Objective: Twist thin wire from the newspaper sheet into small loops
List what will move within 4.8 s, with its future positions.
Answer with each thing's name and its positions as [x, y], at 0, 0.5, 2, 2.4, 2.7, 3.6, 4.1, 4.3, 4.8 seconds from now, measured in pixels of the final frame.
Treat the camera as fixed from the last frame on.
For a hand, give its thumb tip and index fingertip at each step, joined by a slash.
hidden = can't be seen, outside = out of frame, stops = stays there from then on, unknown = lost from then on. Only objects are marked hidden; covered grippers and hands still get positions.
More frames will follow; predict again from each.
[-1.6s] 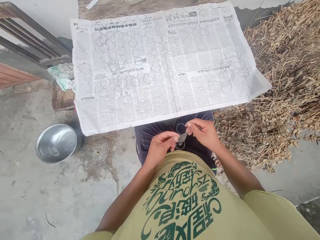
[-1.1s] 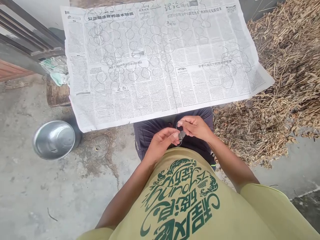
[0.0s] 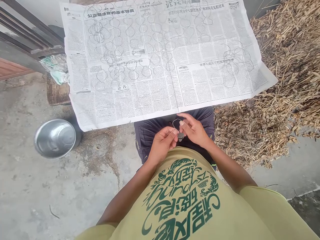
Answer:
left hand: [178, 130]/[177, 135] [178, 132]/[177, 136] [173, 129]/[177, 132] [171, 135]/[178, 130] [169, 138]/[178, 131] [177, 132]/[180, 132] [178, 133]/[181, 137] [176, 134]/[180, 136] [175, 135]/[178, 136]
right hand: [180, 123]/[176, 117] [182, 131]/[181, 133] [178, 124]/[179, 128] [178, 123]/[180, 128] [179, 126]/[180, 130] [183, 123]/[178, 127] [180, 126]/[179, 129] stops

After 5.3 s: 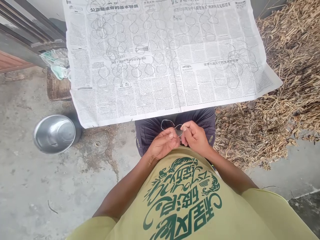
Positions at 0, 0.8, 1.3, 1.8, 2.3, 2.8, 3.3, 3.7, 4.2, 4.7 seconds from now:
thin looped wire: [173, 127] [175, 124] [177, 124] [176, 127] [181, 135] [182, 133] [181, 131] [178, 130] [108, 107] [110, 99]
left hand: [174, 133]/[173, 137] [175, 130]/[176, 132] [179, 132]/[180, 129] [177, 131]/[180, 131] [181, 137]/[182, 141] [183, 137]/[184, 135] [178, 133]/[180, 136] [171, 132]/[175, 135] [99, 105]/[107, 110] [83, 102]/[86, 103]
right hand: [183, 127]/[182, 131] [185, 126]/[186, 134] [186, 131]/[188, 136] [183, 136]/[187, 142] [183, 128]/[182, 128] [182, 127]/[183, 127] [184, 123]/[184, 128] [184, 123]/[185, 131] [179, 126]/[179, 132] [181, 129]/[182, 135]

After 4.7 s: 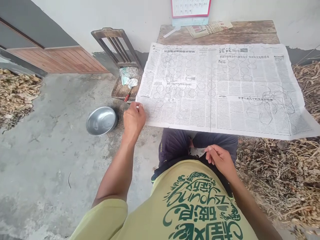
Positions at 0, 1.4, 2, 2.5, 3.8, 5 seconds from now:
thin looped wire: hidden hidden hidden [277, 106] [287, 105] [295, 105]
left hand: [142, 106]/[143, 107] [166, 122]/[166, 120] [171, 124]/[171, 122] [176, 125]/[176, 124] [182, 130]/[183, 130] [185, 132]/[185, 132]
right hand: [208, 146]/[206, 153] [263, 115]/[258, 114] [271, 108]/[272, 112] [282, 102]/[278, 105] [297, 97]/[300, 100] [305, 93]/[312, 100]

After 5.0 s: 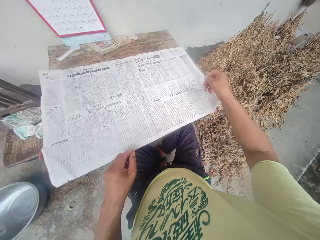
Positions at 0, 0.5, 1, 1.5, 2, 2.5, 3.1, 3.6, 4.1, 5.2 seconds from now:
thin looped wire: [202, 87] [203, 87] [201, 85] [195, 81] [193, 95] [198, 97] [179, 120] [159, 139] [156, 139] [155, 147]
left hand: [133, 154]/[134, 153] [135, 154]/[137, 153] [137, 154]/[140, 153] [139, 156]/[141, 156] [140, 156]/[142, 156] [142, 155]/[144, 155] [148, 140]/[148, 137] [153, 138]/[155, 133] [148, 137]/[153, 136] [155, 146]/[159, 147]
right hand: [203, 77]/[207, 80] [203, 75]/[210, 78] [200, 76]/[205, 79] [194, 77]/[195, 82] [200, 96]/[198, 102] [201, 96]/[198, 101] [184, 116]/[180, 119] [167, 130]/[164, 135] [157, 136]/[157, 135] [161, 138]/[160, 146]

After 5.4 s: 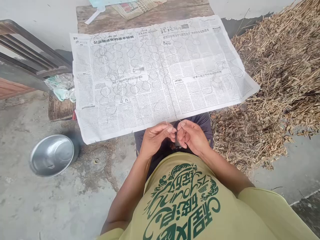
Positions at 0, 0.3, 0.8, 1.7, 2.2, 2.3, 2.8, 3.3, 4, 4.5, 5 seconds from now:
thin looped wire: [173, 128] [173, 129] [176, 129] [175, 129] [176, 131] [176, 131] [175, 134] [178, 138] [177, 143] [175, 139] [176, 140]
left hand: [173, 129]/[176, 131] [171, 127]/[173, 132] [175, 127]/[175, 124] [175, 124]/[177, 124] [176, 128]/[181, 132] [177, 129]/[181, 129] [174, 130]/[178, 132] [177, 137]/[179, 141] [178, 140]/[177, 145] [175, 137]/[175, 143] [177, 138]/[176, 141]
right hand: [180, 122]/[179, 130] [178, 123]/[177, 130] [178, 125]/[179, 133] [178, 127]/[178, 135] [178, 131]/[178, 140] [178, 131]/[178, 139] [178, 135]/[178, 145] [182, 135]/[179, 131] [182, 139]/[180, 145] [179, 135]/[179, 136] [180, 138]/[179, 139]

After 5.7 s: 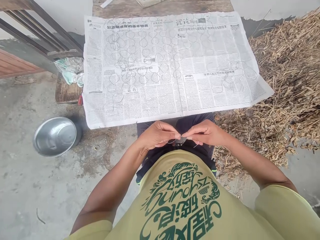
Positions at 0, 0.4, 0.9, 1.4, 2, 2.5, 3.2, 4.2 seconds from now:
left hand: [182, 136]/[179, 138] [181, 134]/[178, 136] [182, 137]/[178, 137] [183, 137]/[179, 138] [183, 142]/[179, 144] [179, 134]/[177, 138] [179, 134]/[177, 138] [184, 138]/[182, 144]
right hand: [187, 139]/[182, 139] [188, 138]/[182, 138] [189, 138]/[179, 138] [191, 141]/[182, 140] [196, 148]/[187, 149] [201, 136]/[195, 125] [199, 126]/[193, 131] [189, 129]/[184, 125]

